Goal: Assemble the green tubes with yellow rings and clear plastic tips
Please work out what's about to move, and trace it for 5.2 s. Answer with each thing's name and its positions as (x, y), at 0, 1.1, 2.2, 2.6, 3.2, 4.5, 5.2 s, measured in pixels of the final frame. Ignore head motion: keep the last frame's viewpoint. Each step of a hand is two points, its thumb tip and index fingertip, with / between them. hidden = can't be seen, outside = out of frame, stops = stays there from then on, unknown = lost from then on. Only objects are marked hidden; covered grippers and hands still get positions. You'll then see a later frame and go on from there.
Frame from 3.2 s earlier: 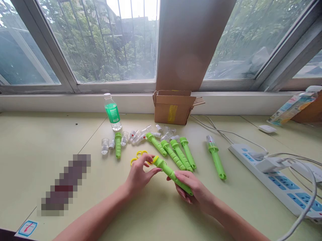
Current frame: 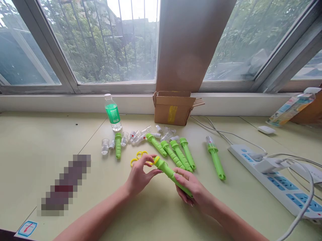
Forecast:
green plastic tube: (174, 177) (175, 180) (175, 181) (175, 181) (176, 182) (177, 184) (179, 186)
yellow ring: (156, 160) (158, 164) (159, 165) (159, 164) (160, 165) (161, 165) (163, 166)
left hand: (162, 173)/(154, 165) (161, 175)/(155, 170) (163, 175)/(157, 169) (161, 174)/(156, 168) (162, 175)/(158, 169) (161, 174)/(159, 170) (163, 176)/(160, 172)
right hand: (173, 174)/(171, 181) (170, 180)/(170, 183) (172, 174)/(171, 185) (170, 178)/(169, 181) (172, 174)/(169, 184) (172, 174)/(168, 183) (170, 180)/(170, 186)

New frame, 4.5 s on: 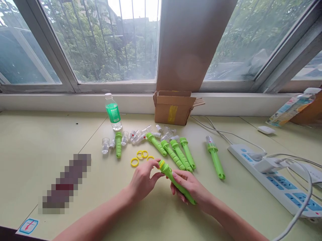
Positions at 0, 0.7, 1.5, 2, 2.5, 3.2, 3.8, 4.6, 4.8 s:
left hand: (162, 173)/(160, 169) (163, 175)/(160, 171) (163, 175)/(160, 170) (164, 175)/(161, 170) (167, 180)/(162, 168) stops
right hand: (172, 173)/(168, 182) (170, 179)/(170, 185) (168, 182)/(169, 184) (170, 177)/(169, 183) (172, 175)/(171, 184) stops

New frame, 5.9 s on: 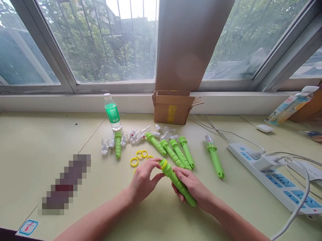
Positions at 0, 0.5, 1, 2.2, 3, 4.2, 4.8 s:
right hand: (173, 170)/(171, 180) (168, 180)/(171, 179) (170, 175)/(168, 185) (169, 177)/(169, 184) (168, 176)/(171, 186) stops

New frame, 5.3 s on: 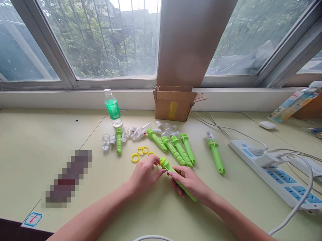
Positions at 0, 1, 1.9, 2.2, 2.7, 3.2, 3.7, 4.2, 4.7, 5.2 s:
right hand: (169, 172)/(173, 182) (170, 171)/(172, 182) (171, 170)/(170, 179) (171, 170)/(169, 179) (169, 171)/(169, 180) (169, 171)/(170, 181) (170, 170)/(171, 182) (172, 169)/(168, 178) stops

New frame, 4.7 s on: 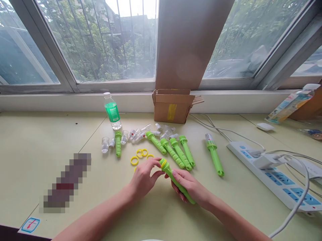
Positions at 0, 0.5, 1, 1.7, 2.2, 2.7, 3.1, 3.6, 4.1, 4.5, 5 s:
right hand: (172, 171)/(168, 180) (171, 173)/(168, 181) (169, 177)/(170, 177) (170, 172)/(165, 178) (171, 171)/(167, 179) (169, 179)/(170, 182) (169, 178)/(167, 180) (169, 175)/(169, 180) (169, 176)/(169, 181) (171, 175)/(169, 179) (168, 182)/(167, 177)

